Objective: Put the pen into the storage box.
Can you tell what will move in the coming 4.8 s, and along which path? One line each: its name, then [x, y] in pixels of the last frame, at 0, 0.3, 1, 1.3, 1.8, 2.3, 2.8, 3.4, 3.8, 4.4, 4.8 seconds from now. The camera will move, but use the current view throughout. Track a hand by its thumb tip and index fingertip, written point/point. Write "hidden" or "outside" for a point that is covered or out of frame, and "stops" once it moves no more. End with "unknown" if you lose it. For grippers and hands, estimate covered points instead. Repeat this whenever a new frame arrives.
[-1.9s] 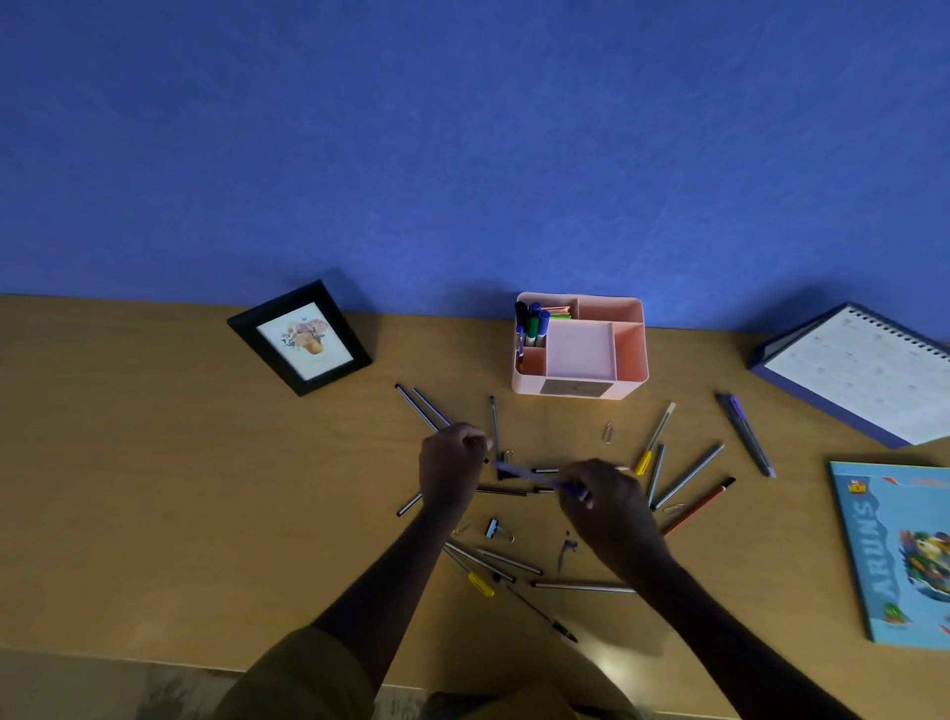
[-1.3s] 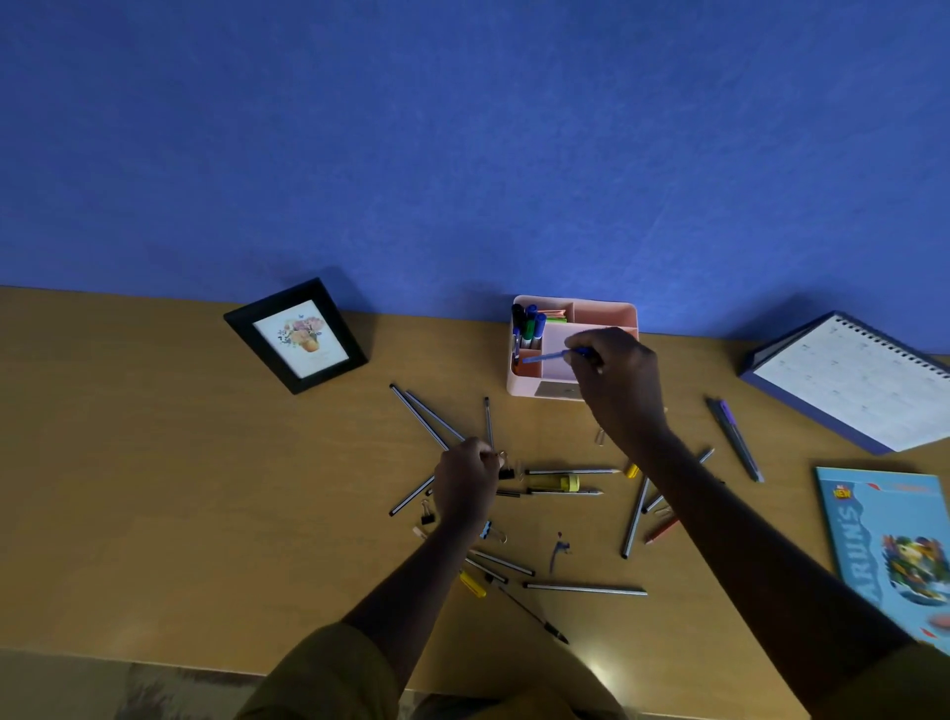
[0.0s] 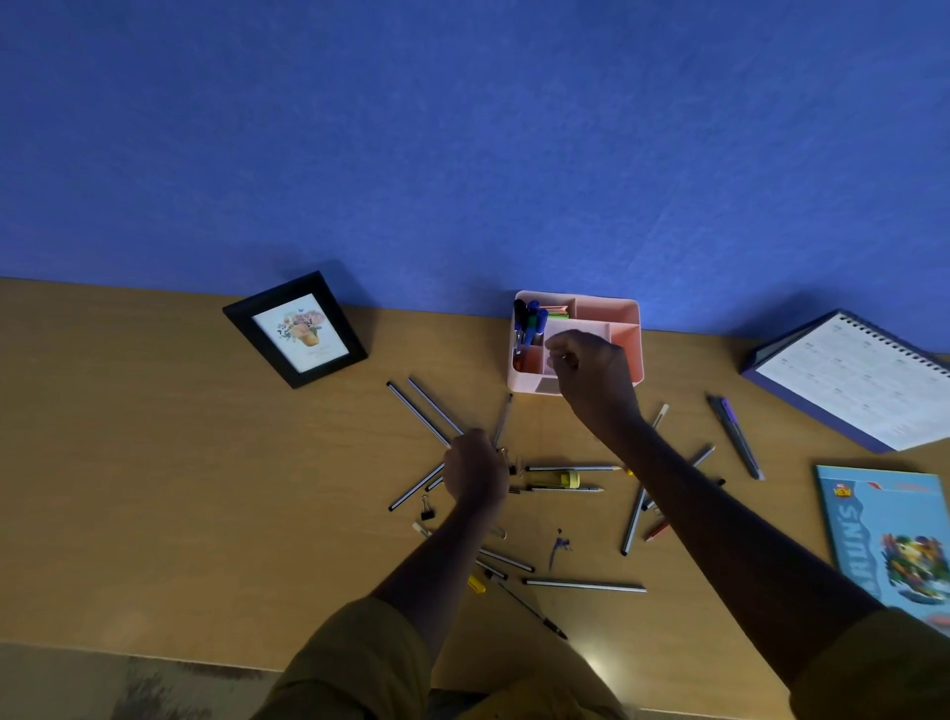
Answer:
clear pen with black cap: [502, 423] [507, 427] [525, 410] [544, 381] [537, 354] [533, 346] [541, 348] stops
clear pen with yellow cap: [471, 579] [471, 579] [471, 579] [471, 579] [471, 579] [471, 579] [471, 579] [460, 573] [488, 567] [554, 489] [547, 487]
slim black pen: [533, 612] [533, 612] [533, 612] [533, 612] [533, 612] [533, 612] [533, 612] [533, 612] [533, 612] [514, 662] [512, 606]
left hand: [499, 450]/[494, 454] [505, 454]/[494, 461] [550, 435]/[548, 443] [529, 426]/[534, 433] [444, 467]/[447, 466] [432, 496]/[434, 483] [444, 523]/[444, 523] [472, 577]/[466, 589] [500, 572]/[503, 586] [495, 645]/[491, 634] [498, 605]/[500, 593]
right hand: [556, 351]/[555, 344] [563, 399]/[565, 393] [549, 441]/[545, 425] [577, 374]/[577, 364] [549, 342]/[544, 329] [557, 326]/[548, 314] [578, 424]/[573, 420] [582, 550]/[576, 538] [519, 589]/[516, 558] [587, 483]/[583, 470] [585, 482]/[584, 466]

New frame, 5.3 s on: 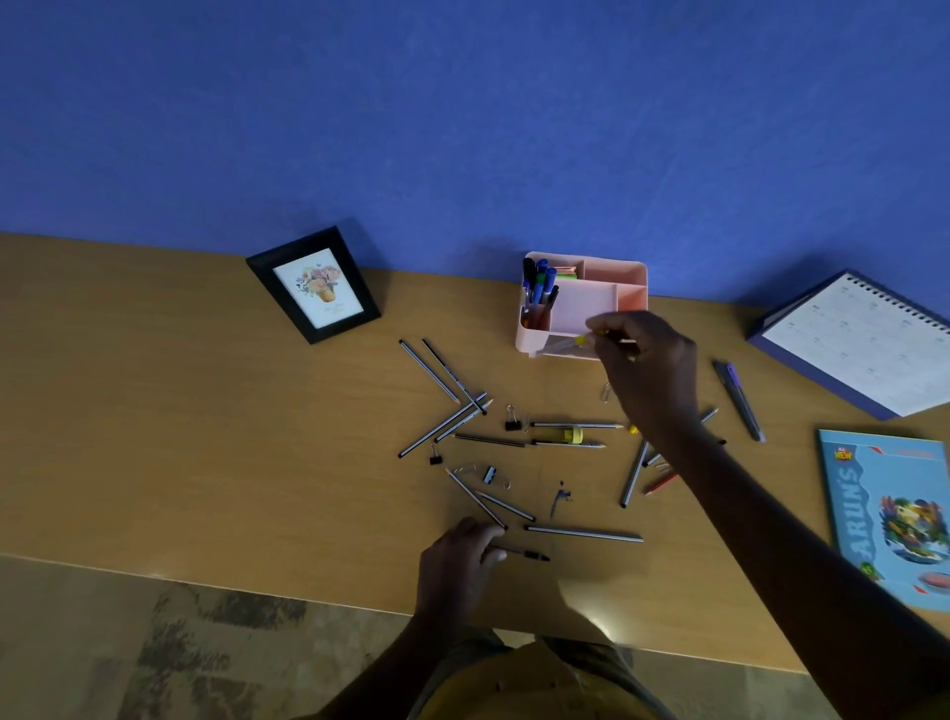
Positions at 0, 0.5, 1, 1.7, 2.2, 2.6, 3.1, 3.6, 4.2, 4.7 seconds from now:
clear pen with yellow cap: [567, 344] [547, 315] [548, 310] [540, 301] stops
slim black pen: [514, 552] [514, 553] [516, 544] [513, 408] [541, 383] [535, 296] [533, 307] [537, 312] hidden hidden
purple pen: [745, 399] [745, 399] [745, 399] [745, 399] [745, 399] [745, 399] [745, 399] [745, 399] [735, 378] [745, 400]
left hand: [504, 549]/[501, 522] [504, 547]/[503, 522] [510, 541]/[508, 532] [532, 421]/[525, 415] [514, 364]/[510, 359] [528, 277]/[518, 273] [536, 298]/[523, 295] [535, 299]/[514, 296] [535, 388]/[531, 395] [545, 395]/[540, 403]
right hand: [596, 335]/[600, 322] [557, 296]/[554, 288] [565, 300]/[561, 283] [551, 435]/[544, 422] [577, 426]/[570, 413] [615, 485]/[611, 469] [642, 528]/[637, 513] [744, 446]/[730, 445] [739, 383]/[741, 385] [744, 379]/[742, 380]

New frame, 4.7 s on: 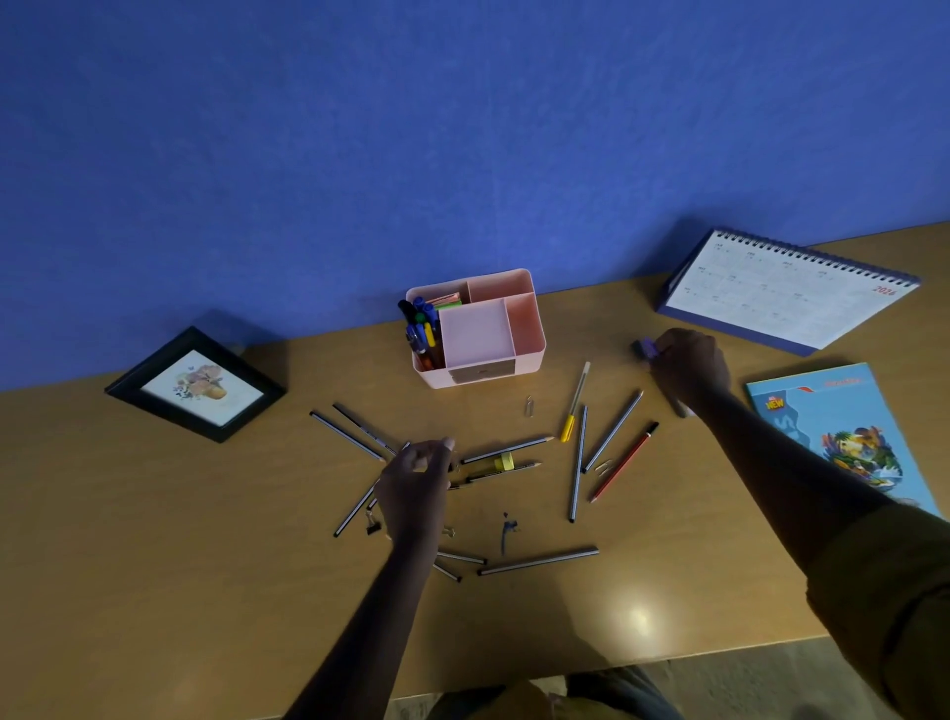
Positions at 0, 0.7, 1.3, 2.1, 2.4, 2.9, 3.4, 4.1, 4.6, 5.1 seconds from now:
purple pen: [665, 376] [476, 368] [408, 339] [419, 339] stops
dark grey pen: [643, 356] [643, 356] [643, 356] [648, 366] [646, 367] [593, 367] [483, 413] [401, 340] [414, 352] [415, 348]
left hand: [448, 441]/[448, 449] [450, 355]/[435, 342] [391, 327]/[386, 316] [420, 340]/[411, 338] [423, 341]/[410, 341] [437, 351]/[431, 347] [459, 366]/[453, 361] [390, 321]/[381, 310] [409, 342]/[398, 333] [414, 350]/[402, 342]
right hand: [657, 356]/[656, 357] [460, 353]/[463, 340] [512, 339]/[510, 334] [655, 365]/[651, 362] [657, 369]/[656, 370] [595, 369]/[591, 365] [469, 394]/[468, 379] [570, 445]/[562, 435] [574, 433]/[562, 422] [573, 425]/[557, 410]

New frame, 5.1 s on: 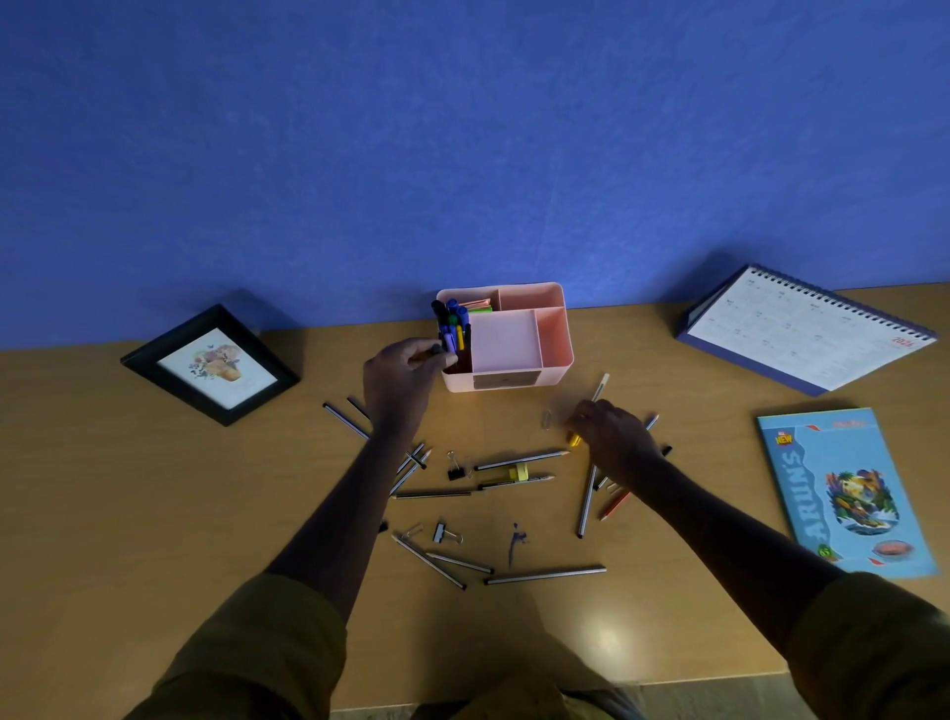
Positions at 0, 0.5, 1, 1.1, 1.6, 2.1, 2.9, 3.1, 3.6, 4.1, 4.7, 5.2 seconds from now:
clear pen with yellow cap: [588, 411] [576, 411] [495, 339] [480, 331] [460, 347] stops
small yellow glue bottle: [505, 475] [505, 475] [505, 475] [505, 475] [505, 475] [505, 475] [502, 475] [503, 470] [496, 399] [485, 354] [478, 332] [479, 338]
left hand: [448, 351]/[435, 342] [442, 362]/[430, 353] [426, 410]/[416, 400] [422, 421]/[413, 412] [398, 452]/[394, 448] [421, 471]/[423, 470] [474, 479]/[473, 468] [473, 469]/[471, 453] [479, 395]/[479, 378] [473, 365]/[488, 377] [451, 371]/[461, 370] [468, 436]/[475, 431]
right hand: [589, 441]/[574, 425] [575, 427]/[563, 414] [504, 338]/[509, 328] [487, 326]/[494, 318] [461, 347]/[471, 346] [483, 374]/[493, 369] [529, 473]/[526, 467] [530, 468]/[523, 466] [502, 430]/[505, 400] [476, 373]/[488, 352] [474, 352]/[486, 330] [511, 422]/[517, 401]

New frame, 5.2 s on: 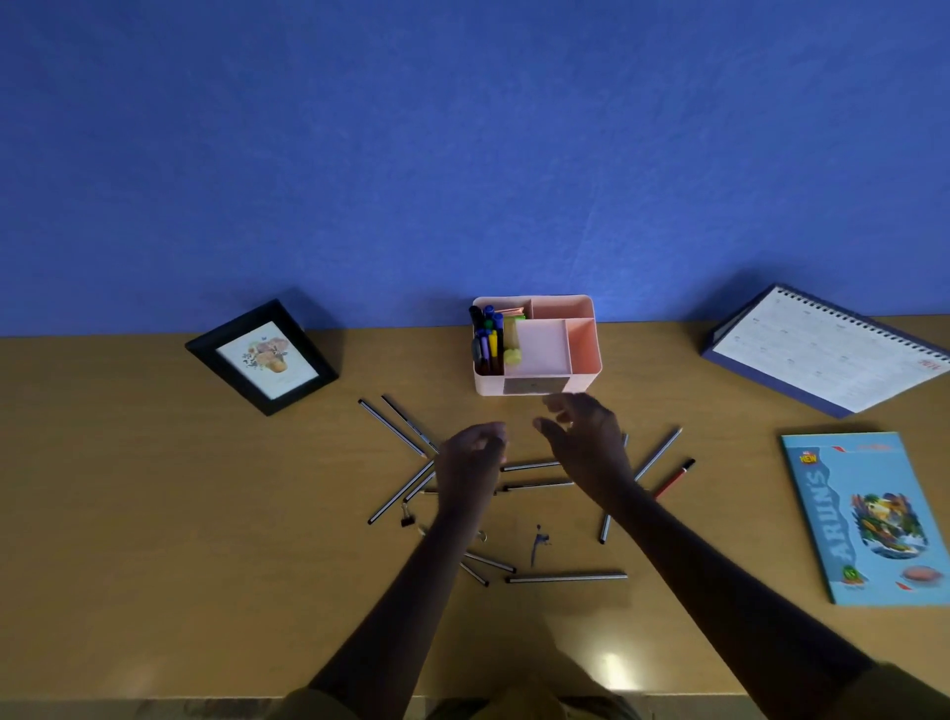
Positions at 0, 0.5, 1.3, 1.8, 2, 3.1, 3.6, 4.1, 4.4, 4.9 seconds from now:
striped grey pencil: [567, 578] [577, 577] [604, 511] [624, 343] [609, 321] [595, 315] stops
striped grey pencil: [417, 428] [417, 428] [417, 428] [417, 428] [417, 428] [423, 422] [470, 424] [535, 430] [596, 356] [599, 321]
left hand: [500, 432]/[506, 428] [572, 573]/[559, 558] [584, 527]/[579, 522] [502, 424]/[502, 423] [452, 426]/[454, 433] [438, 431]/[435, 447] [483, 446]/[480, 447] [520, 468]/[518, 456] [452, 446]/[452, 444] [407, 434]/[400, 449]
right hand: [540, 422]/[547, 402] [601, 533]/[600, 517] [630, 491]/[627, 489] [670, 313]/[667, 310] [641, 292]/[639, 292] [612, 318]/[619, 310] [532, 416]/[527, 404] [556, 393]/[549, 381] [649, 315]/[650, 302] [623, 302]/[627, 296]

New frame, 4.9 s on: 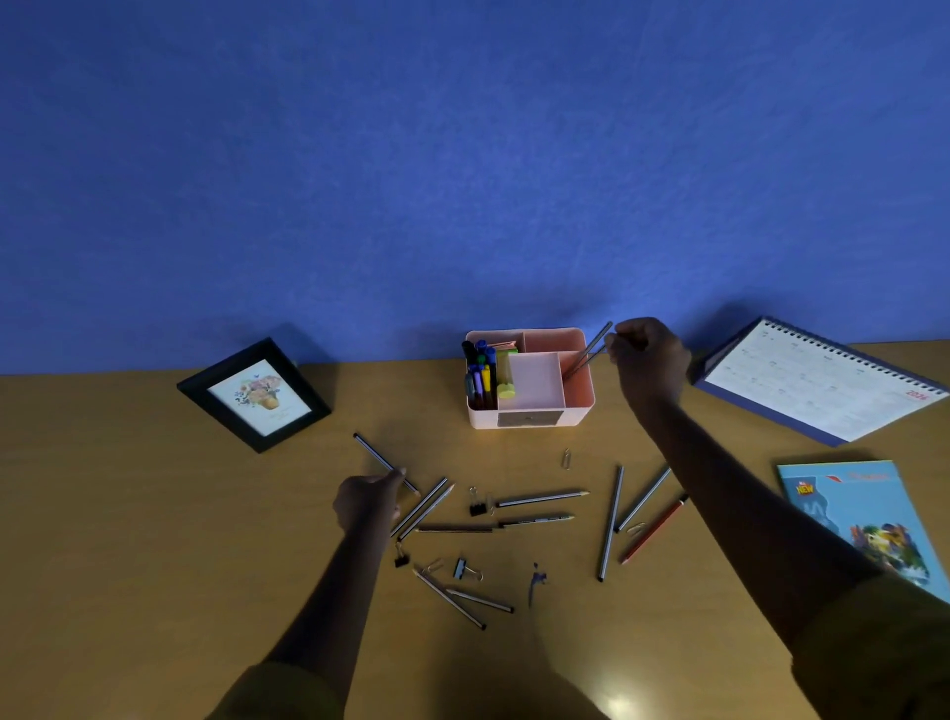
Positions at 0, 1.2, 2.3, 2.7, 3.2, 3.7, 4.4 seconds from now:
striped grey pencil: [387, 465] [423, 462] [602, 376] [586, 369] [586, 364] stops
striped grey pencil: [416, 508] [416, 508] [416, 508] [414, 512] [416, 510] [414, 500] [502, 473]
left hand: [401, 470]/[394, 486] [443, 468]/[445, 480] [444, 489]/[438, 480] [400, 514]/[393, 501] [408, 509]/[401, 499] [405, 507]/[407, 509] [485, 500]/[485, 492]
right hand: [614, 337]/[618, 331] [556, 428]/[558, 416] [648, 360]/[640, 354] [614, 350]/[606, 354] [612, 350]/[607, 357] [604, 379]/[602, 388] [526, 466]/[524, 458]

